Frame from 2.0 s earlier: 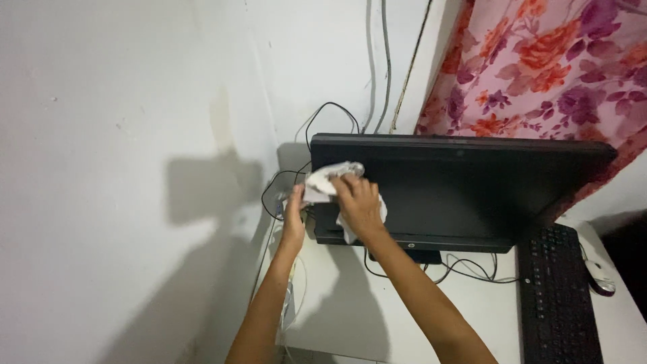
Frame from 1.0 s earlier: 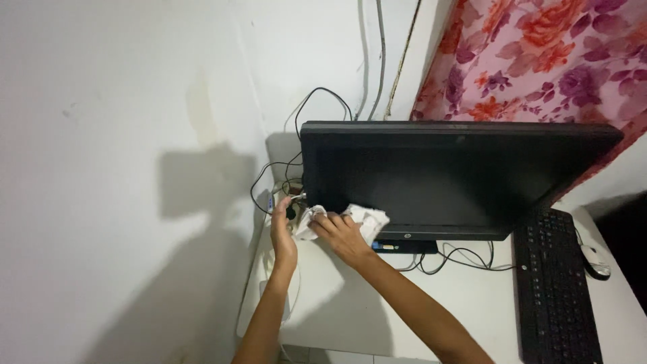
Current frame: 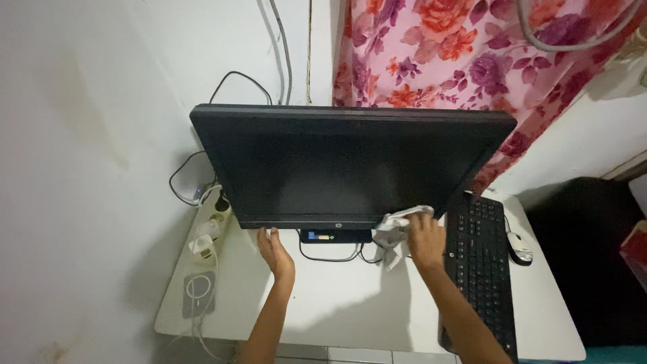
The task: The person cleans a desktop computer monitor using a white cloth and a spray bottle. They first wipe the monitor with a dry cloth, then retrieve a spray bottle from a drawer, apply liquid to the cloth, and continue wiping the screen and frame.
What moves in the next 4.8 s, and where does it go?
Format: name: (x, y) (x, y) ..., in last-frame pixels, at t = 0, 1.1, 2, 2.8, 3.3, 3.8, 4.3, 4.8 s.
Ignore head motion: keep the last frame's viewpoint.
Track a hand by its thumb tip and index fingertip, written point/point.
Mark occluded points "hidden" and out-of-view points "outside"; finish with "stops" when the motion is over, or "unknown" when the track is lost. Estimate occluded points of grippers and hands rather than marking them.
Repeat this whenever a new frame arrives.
white cloth: (398, 229) (266, 220) (416, 228) (316, 236) (279, 239) (223, 164) (335, 159) (487, 170)
left hand: (274, 226)/(264, 225) (237, 235)/(233, 233) (325, 230)/(324, 223) (328, 262)/(314, 234) (280, 229)/(274, 218) (208, 192)/(203, 178) (236, 184)/(228, 171) (287, 190)/(292, 183)
right hand: (413, 228)/(412, 220) (270, 224)/(259, 217) (429, 230)/(432, 221) (319, 216)/(323, 216) (270, 265)/(287, 212) (230, 180)/(226, 156) (335, 167)/(348, 146) (488, 171)/(528, 168)

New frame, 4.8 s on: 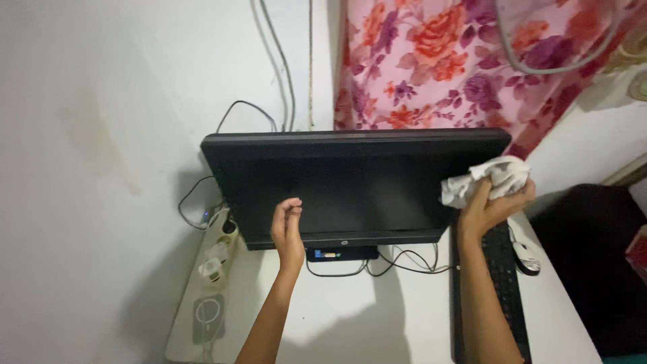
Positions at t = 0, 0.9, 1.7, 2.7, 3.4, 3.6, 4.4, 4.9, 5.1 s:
white cloth: (487, 181) (424, 232) (482, 246) (467, 216) (455, 232) (446, 235) (466, 233) (474, 254) (477, 257)
black computer monitor: (350, 189) (350, 189) (350, 189) (350, 189) (348, 188) (357, 188) (360, 191) (365, 196) (355, 194)
left hand: (295, 209)/(299, 203) (326, 233)/(328, 225) (355, 246)/(358, 242) (405, 241)/(407, 241) (406, 234)/(409, 238) (421, 233)/(420, 234) (428, 228)/(426, 225) (433, 244)/(430, 236) (427, 248)/(419, 237)
right hand: (489, 183)/(527, 178) (426, 231)/(455, 235) (489, 243)/(487, 238) (472, 211)/(479, 199) (463, 226)/(462, 225) (451, 227)/(448, 226) (466, 224)/(450, 215) (476, 250)/(468, 233) (480, 258)/(471, 235)

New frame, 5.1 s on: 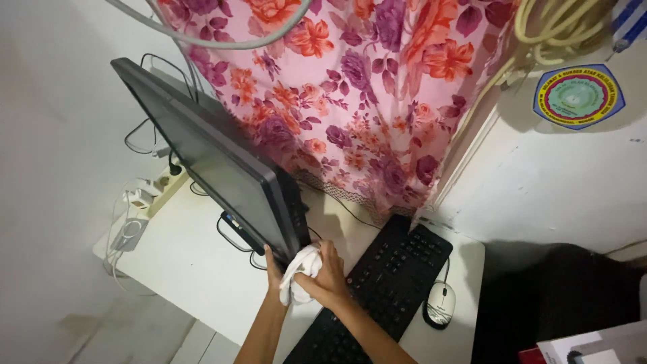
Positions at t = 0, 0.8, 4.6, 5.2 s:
white cloth: (300, 273) (314, 267) (339, 242) (347, 240)
black computer monitor: (214, 167) (227, 175) stops
black pen: hidden hidden (305, 192) (354, 178)
left hand: (268, 244)/(286, 233) (259, 250)/(262, 252) (237, 267)/(240, 274) (317, 267)/(322, 272)
right hand: (300, 275)/(314, 249) (314, 261)/(325, 240) (314, 199)/(320, 204) (352, 202)/(349, 198)

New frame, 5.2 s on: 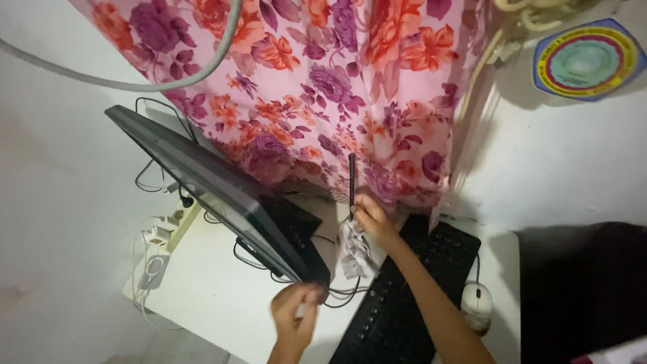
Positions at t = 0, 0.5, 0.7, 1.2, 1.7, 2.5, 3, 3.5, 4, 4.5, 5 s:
white cloth: (354, 251) (362, 255) (355, 239) (300, 200) (297, 204) (360, 205) (363, 224) (370, 251) (362, 310) (288, 352) (380, 307)
black pen: (352, 184) (328, 245) (298, 280) (221, 270) (240, 278) (253, 296) (283, 321) (272, 325) (300, 300) (236, 334) (265, 334)
left hand: (314, 293)/(322, 297) (326, 263)/(334, 255) (298, 290)/(300, 279) (228, 275)/(230, 275) (247, 285)/(251, 283) (259, 305)/(262, 309) (296, 318)/(297, 321) (275, 321)/(286, 319) (304, 297)/(309, 299) (245, 337)/(250, 331) (268, 346)/(274, 340)
right hand: (354, 210)/(350, 206) (351, 251)/(351, 246) (341, 261)/(350, 227) (303, 201)/(304, 186) (306, 206)/(298, 196) (374, 216)/(369, 205) (373, 231)/(371, 218) (368, 254)/(372, 248) (353, 320)/(361, 295) outside/(284, 351) (377, 337)/(377, 314)

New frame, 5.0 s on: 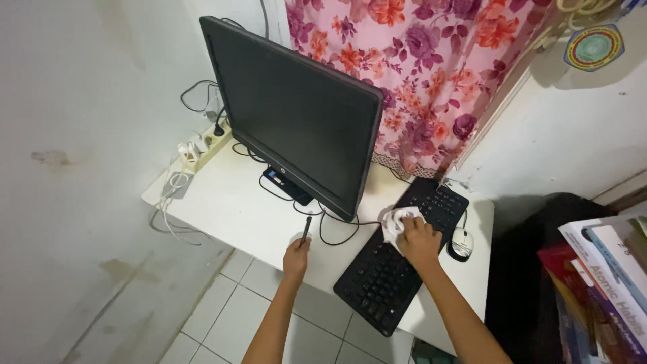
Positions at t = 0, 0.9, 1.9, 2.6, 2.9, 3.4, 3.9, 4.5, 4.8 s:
black computer monitor: (291, 121) (295, 116) (302, 114) (306, 113) (308, 113) (312, 115) (310, 114) (305, 114) (305, 114)
black pen: (304, 234) (266, 176) (289, 180) (297, 178) (298, 177) (295, 179) (272, 184) (323, 180) (398, 222)
left hand: (307, 242)/(309, 240) (271, 173)/(278, 177) (286, 170)/(295, 177) (289, 169)/(298, 173) (289, 169)/(297, 171) (290, 171)/(297, 172) (277, 178)/(277, 187) (324, 181)/(332, 186) (398, 221)/(405, 231)
right hand: (403, 238)/(404, 223) (365, 191)/(364, 203) (381, 182)/(379, 186) (385, 172)/(383, 175) (388, 171)/(385, 175) (391, 174)/(387, 179) (383, 178)/(381, 183) (377, 194)/(376, 193) (416, 215)/(414, 214)

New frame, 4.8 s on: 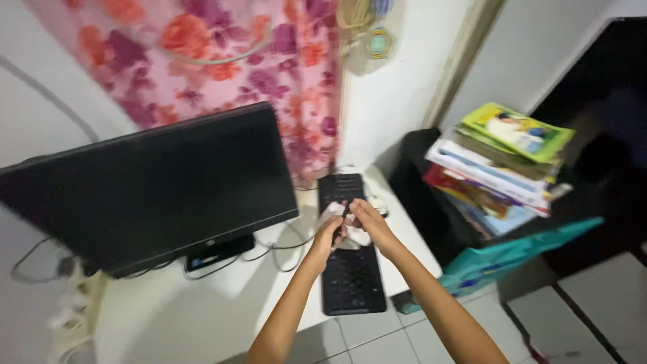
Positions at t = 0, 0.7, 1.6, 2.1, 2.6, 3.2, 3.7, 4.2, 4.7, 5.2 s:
black pen: (342, 219) (603, 224) (557, 249) (583, 240) (586, 242) hidden hidden hidden hidden hidden
teal plastic drawer: (521, 248) (521, 248) (521, 248) (513, 244) (522, 255) (532, 255) (527, 254) (530, 251) (526, 253) (527, 262)
left hand: (341, 219)/(349, 223) (533, 242)/(529, 241) (503, 247)/(472, 246) (514, 244)/(498, 251) (524, 264)/(515, 277) (530, 264)/(524, 270) (545, 282)/(513, 264) (574, 280)/(532, 241) (549, 276)/(526, 268) (549, 282)/(530, 272)
right hand: (352, 206)/(348, 206) (605, 209)/(595, 215) (572, 228)/(563, 231) (589, 215)/(582, 219) (578, 219)/(567, 221) (536, 245)/(532, 245) (543, 250)/(543, 241) (571, 263)/(583, 242) (573, 264)/(584, 246) (563, 272)/(580, 255)

